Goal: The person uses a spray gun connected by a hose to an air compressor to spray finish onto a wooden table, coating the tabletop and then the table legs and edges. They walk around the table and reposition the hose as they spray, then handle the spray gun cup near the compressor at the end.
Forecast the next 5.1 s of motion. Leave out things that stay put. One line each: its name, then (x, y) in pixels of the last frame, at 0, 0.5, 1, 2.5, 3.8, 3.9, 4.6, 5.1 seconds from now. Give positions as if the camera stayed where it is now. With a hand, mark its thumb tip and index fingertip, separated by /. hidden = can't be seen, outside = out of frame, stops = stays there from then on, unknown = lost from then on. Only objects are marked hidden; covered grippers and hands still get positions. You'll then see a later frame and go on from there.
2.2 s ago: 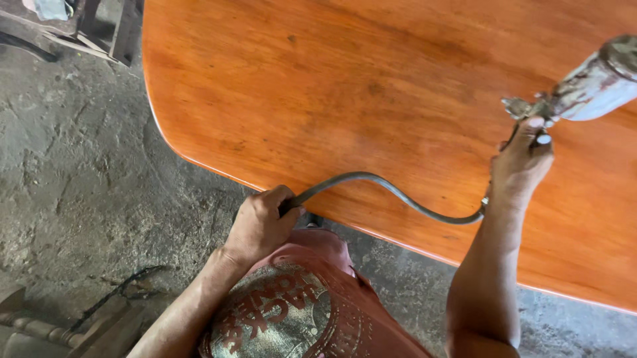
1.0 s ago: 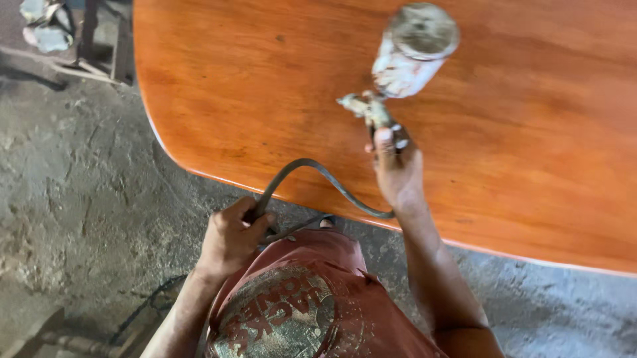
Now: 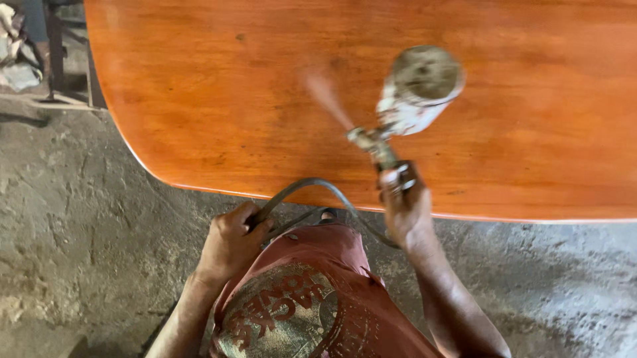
paint-stained spray gun with cup: (400, 117) (491, 195) (332, 191) (377, 275) (158, 5) outside (373, 209) (636, 278)
grey air hose: (318, 182) (338, 233) (285, 225) (308, 280) (235, 179) (243, 171) (314, 250) (433, 272)
left hand: (268, 222)/(259, 223) (264, 250)/(256, 244) (226, 235)/(222, 236) (261, 262)/(259, 254) (200, 230)/(198, 231) (203, 228)/(201, 229) (277, 241)/(276, 230) (387, 239)/(384, 229)
right hand: (386, 177)/(385, 173) (451, 232)/(445, 232) (316, 242)/(330, 234) (340, 318)/(351, 314) (171, 58)/(187, 75) (190, 21)/(213, 51) (352, 265)/(358, 245) (584, 302)/(563, 294)

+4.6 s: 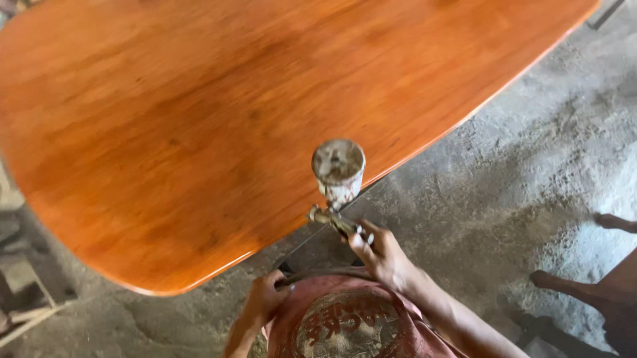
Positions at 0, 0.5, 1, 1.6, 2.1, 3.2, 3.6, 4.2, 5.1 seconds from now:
paint-stained spray gun with cup: (337, 193) (520, 117) (635, 97) (580, 21) (546, 30) outside outside outside outside
grey air hose: (326, 271) (421, 218) (477, 193) (499, 127) (492, 119) (591, 73) (589, 34) (604, 15) (546, 25)
left hand: (292, 287)/(285, 281) (372, 220)/(364, 214) (414, 191)/(404, 189) (459, 149)/(448, 155) (476, 136)/(467, 145) (574, 85)/(562, 90) (576, 58)/(567, 66) (593, 46)/(592, 50) (600, 51)/(604, 61)
right hand: (352, 239)/(349, 229) (509, 153)/(499, 161) (620, 129)/(582, 142) (581, 46)/(563, 58) (565, 58)/(548, 71) outside outside outside outside

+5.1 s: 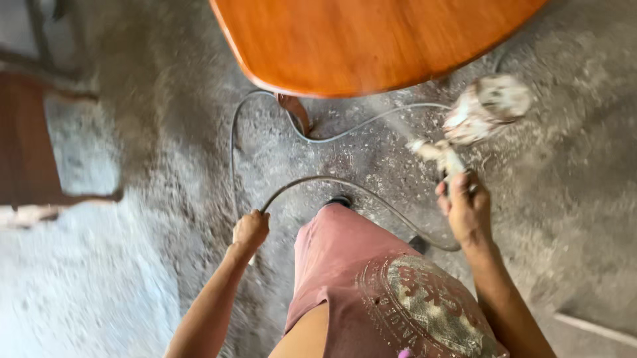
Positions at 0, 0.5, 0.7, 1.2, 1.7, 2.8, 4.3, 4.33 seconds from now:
paint-stained spray gun with cup: (468, 127) (546, 158) (611, 138) outside (446, 158) (416, 161) (333, 216) (333, 216)
grey air hose: (336, 180) (412, 192) (461, 167) (484, 160) (405, 238) (357, 214) (299, 199) (302, 199)
left hand: (270, 215)/(261, 226) (387, 231)/(372, 236) (429, 208)/(415, 209) (450, 179)/(442, 183) (405, 279)/(404, 284) (344, 267)/(340, 266) (258, 249)/(265, 230) (260, 248)/(266, 229)
right hand: (459, 176)/(446, 180) (561, 216)/(532, 204) (608, 195)/(577, 194) outside (469, 194)/(459, 183) (410, 193)/(413, 178) (306, 235)/(318, 214) (305, 238)/(317, 217)

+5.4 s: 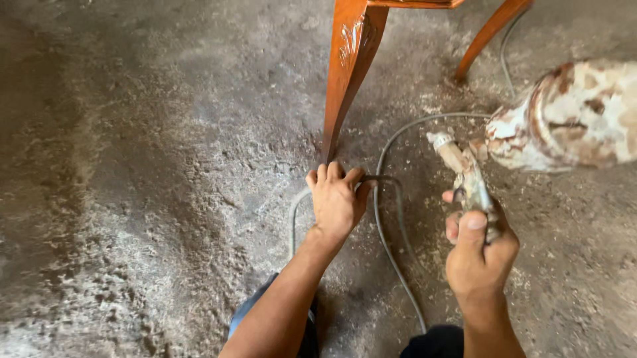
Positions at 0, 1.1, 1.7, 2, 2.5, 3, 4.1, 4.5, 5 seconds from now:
paint-stained spray gun with cup: (518, 139) (519, 148) (519, 155) (513, 136) (499, 140) (533, 147) (527, 153) (565, 160) outside
grey air hose: (396, 182) (397, 167) (397, 168) (401, 166) (392, 165) (394, 163) (407, 172) (417, 177) (441, 186)
left hand: (375, 180)/(361, 175) (377, 165)/(364, 162) (378, 165)/(364, 162) (380, 166)/(369, 161) (379, 166)/(368, 161) (379, 165)/(368, 162) (390, 168)/(380, 161) (401, 170)/(389, 164) (420, 175)/(407, 167)
right hand: (476, 213)/(456, 198) (474, 226)/(460, 199) (475, 236)/(459, 206) (466, 221)/(454, 193) (455, 221)/(446, 187) (477, 222)/(464, 186) (474, 241)/(466, 209) (510, 240)/(498, 214) outside/(609, 144)

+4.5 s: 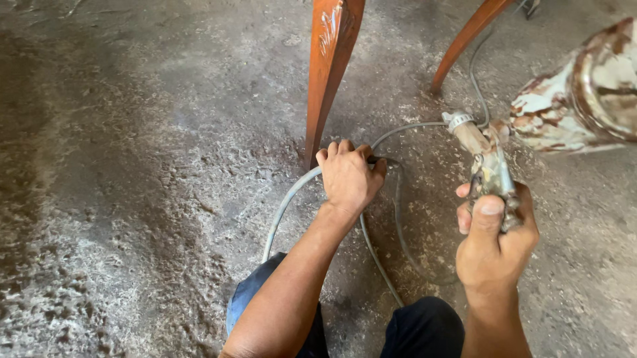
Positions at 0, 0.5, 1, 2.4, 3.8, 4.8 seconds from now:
paint-stained spray gun with cup: (538, 117) (608, 68) (596, 21) outside (561, 28) outside
grey air hose: (398, 167) (422, 173) (439, 177) (433, 178) (410, 111) (438, 122)
left hand: (382, 161)/(370, 155) (401, 163)/(387, 157) (416, 163)/(401, 159) (405, 167)/(390, 160) (387, 146)/(384, 133) (396, 147)/(394, 137)
right hand: (493, 201)/(479, 185) (617, 106)/(576, 103) outside/(580, 64) outside/(619, 108) (556, 6)/(553, 21) outside/(623, 28)

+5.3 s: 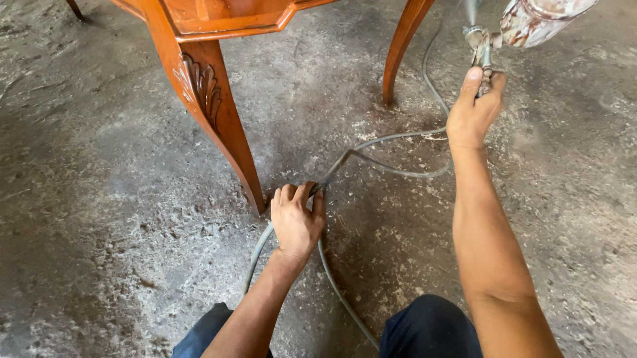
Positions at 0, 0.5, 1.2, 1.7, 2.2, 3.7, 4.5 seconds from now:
paint-stained spray gun with cup: (513, 32) (532, 82) (475, 108) (500, 83) (352, 146) (387, 184) (184, 139)
grey air hose: (349, 152) (345, 161) (317, 150) (323, 155) (286, 161) (305, 169) (146, 227)
left hand: (319, 190)/(314, 181) (311, 187)/(308, 180) (287, 196)/(284, 188) (291, 197)/(286, 187) (273, 189)/(268, 181) (282, 186)/(276, 181) (100, 271)/(88, 249)
right hand: (477, 42)/(479, 53) (491, 140)/(476, 123) (439, 161)/(428, 130) (484, 111)/(474, 96) (334, 215)/(320, 178) (384, 243)/(384, 189) (147, 211)/(199, 207)

